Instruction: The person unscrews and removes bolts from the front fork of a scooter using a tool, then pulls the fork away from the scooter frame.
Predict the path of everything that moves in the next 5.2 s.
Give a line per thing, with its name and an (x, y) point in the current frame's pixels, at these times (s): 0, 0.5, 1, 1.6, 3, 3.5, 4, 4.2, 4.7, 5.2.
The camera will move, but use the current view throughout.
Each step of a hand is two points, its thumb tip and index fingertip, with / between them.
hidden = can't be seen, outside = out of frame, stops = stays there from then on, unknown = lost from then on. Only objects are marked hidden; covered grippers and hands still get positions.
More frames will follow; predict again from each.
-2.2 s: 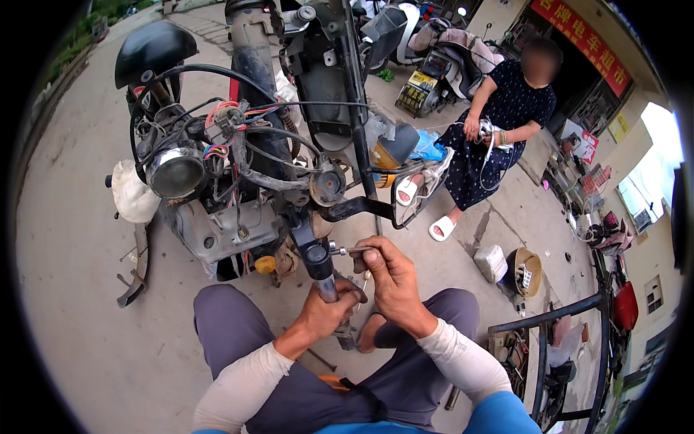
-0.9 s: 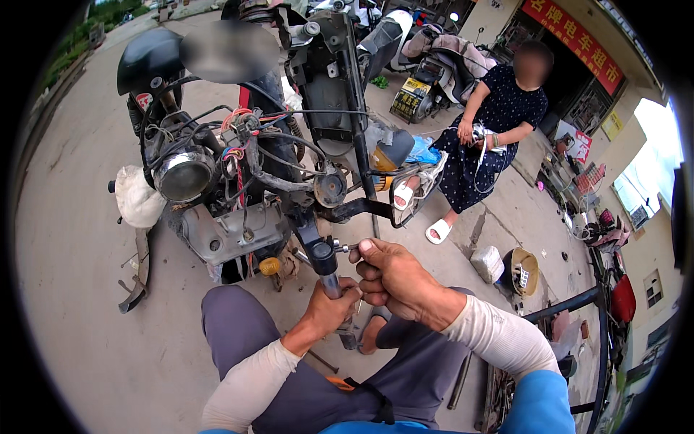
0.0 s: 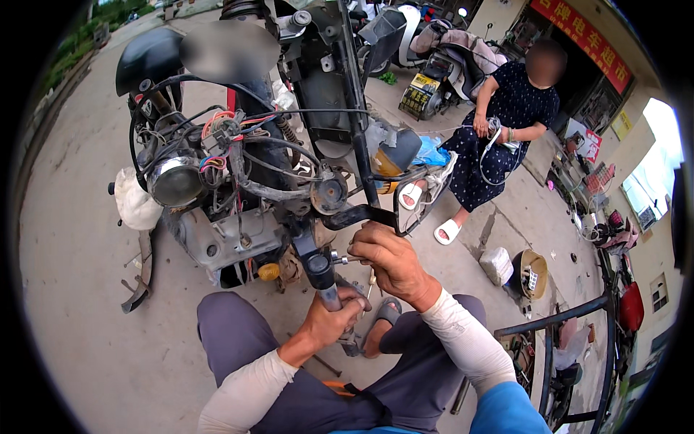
L-shaped metal hex key: (357, 258) (363, 257) (385, 253) (359, 258) (356, 258) (350, 262) (349, 263) (346, 266) (349, 264) (347, 255)
right hand: (362, 259)/(355, 248) (365, 256)/(364, 262) (393, 251)/(378, 264) (362, 260)/(358, 252) (360, 263)/(353, 258) (357, 262)/(348, 249) (352, 262)/(341, 243) (350, 264)/(341, 246) (343, 266)/(343, 247) (357, 247)/(352, 269)

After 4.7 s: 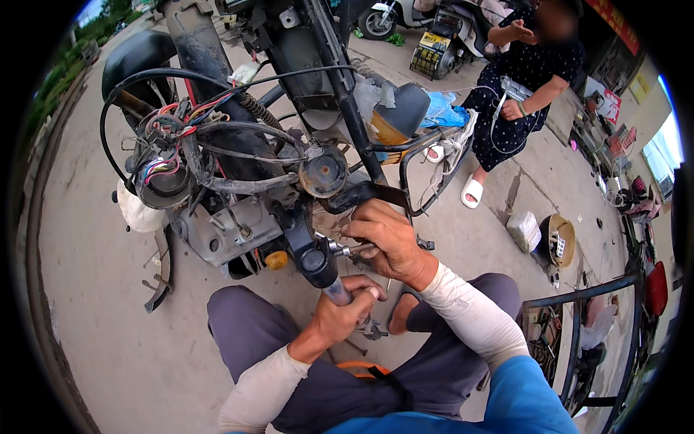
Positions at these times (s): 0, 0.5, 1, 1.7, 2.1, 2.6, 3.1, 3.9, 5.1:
L-shaped metal hex key: (361, 247) (357, 237) (370, 239) (368, 244) (364, 244) (357, 237) (376, 239) (373, 242) (365, 241)
silver socket-head bolt: (343, 252) (344, 238) (349, 243) (348, 246) (348, 248) (343, 239) (349, 242) stops
left hand: (376, 290)/(382, 299) (373, 279)/(381, 284) (378, 283)/(387, 284) (376, 289)/(381, 295) (377, 289)/(384, 296) (377, 281)/(382, 283) (380, 284)/(385, 292) stops
right hand: (354, 249)/(352, 229) (368, 228)/(364, 253) (386, 237)/(372, 257) (374, 247)/(368, 240) (367, 245)/(364, 231) (373, 228)/(366, 252) (383, 244)/(373, 242) (368, 238)/(369, 238) (371, 241)/(362, 228)

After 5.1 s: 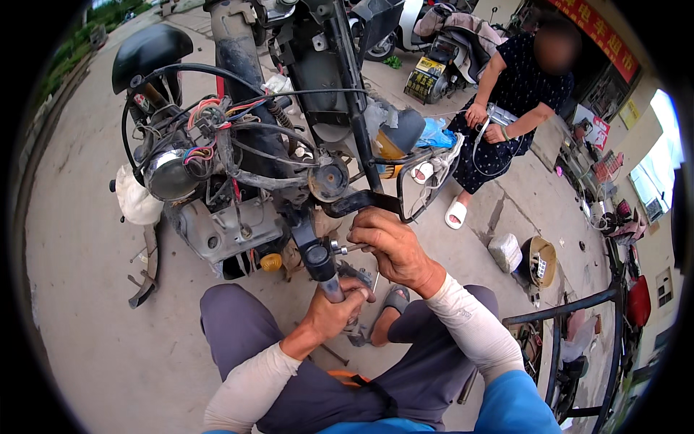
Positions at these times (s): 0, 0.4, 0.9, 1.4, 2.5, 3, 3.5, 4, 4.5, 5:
L-shaped metal hex key: (357, 247) (362, 250) (368, 241) (362, 245) (367, 243) (361, 245) (342, 251) (342, 245) (351, 248) (345, 250)
silver socket-head bolt: (340, 251) (345, 252) (351, 245) (343, 248) (349, 245) (343, 247) (324, 253) (329, 247) (335, 249) (328, 250)
right hand: (362, 248)/(355, 236) (360, 243)/(361, 241) (382, 237)/(375, 257) (366, 246)/(359, 246) (382, 241)/(369, 258) (368, 247)/(358, 245) (351, 254)/(346, 242) (352, 233)/(338, 253) (365, 242)/(347, 247) (352, 255)/(344, 243)

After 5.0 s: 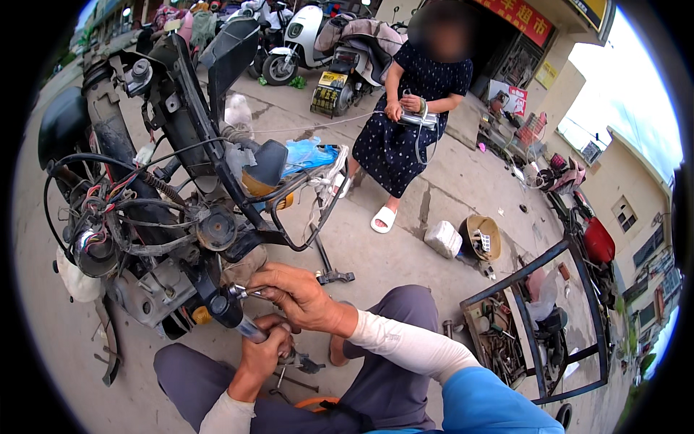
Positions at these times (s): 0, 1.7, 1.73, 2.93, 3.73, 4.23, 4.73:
right hand: (264, 293)/(252, 284) (253, 269)/(258, 301) (252, 268)/(256, 301) (265, 300)/(256, 286) (266, 297)/(257, 280) (258, 297)/(251, 286) (269, 289)/(262, 297)

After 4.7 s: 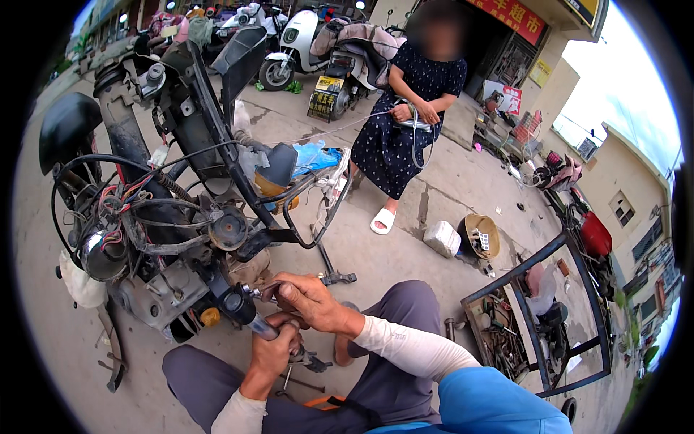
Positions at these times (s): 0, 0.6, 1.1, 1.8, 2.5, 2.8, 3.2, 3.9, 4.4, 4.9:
left hand: (294, 321)/(297, 330) (306, 312)/(309, 310) (299, 324)/(299, 323) (293, 321)/(299, 327) (294, 324)/(303, 332) (294, 325)/(303, 332) (295, 321)/(303, 327) (296, 319)/(303, 322) (297, 323)/(305, 328) (301, 325)/(311, 329)
right hand: (279, 285)/(271, 294) (289, 274)/(277, 293) (265, 277)/(266, 293) (272, 294)/(269, 285) (263, 296)/(261, 280) (264, 299)/(262, 285) (275, 283)/(270, 282) (278, 269)/(272, 291) (279, 285)/(272, 280) (278, 293)/(268, 278)

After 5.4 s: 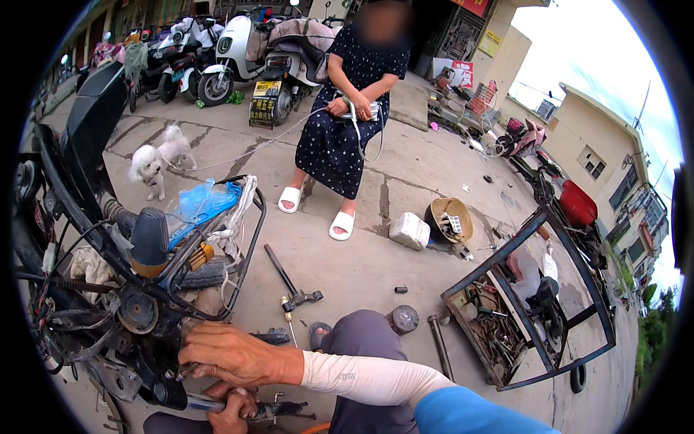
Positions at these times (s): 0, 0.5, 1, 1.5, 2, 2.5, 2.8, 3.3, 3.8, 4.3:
L-shaped metal hex key: (190, 369) hidden hidden hidden hidden (199, 352) (204, 349) (200, 360) stops
left hand: (240, 389)/(247, 395) (228, 396)/(234, 409) (232, 400)/(234, 416) (230, 402)/(232, 418) (238, 393)/(238, 407) (244, 369)/(250, 378) (254, 365)/(260, 369) (255, 381)/(263, 379) (251, 385)/(261, 384) (256, 381)/(268, 381)
right hand: (199, 377)/(192, 362) (190, 389)/(186, 365) (187, 383)/(180, 369) (188, 385)/(183, 369) (195, 384)/(183, 357) (194, 339)/(205, 353) (208, 336)/(214, 363) (209, 349)/(216, 372) (213, 364)/(208, 362) (213, 353)/(199, 345)

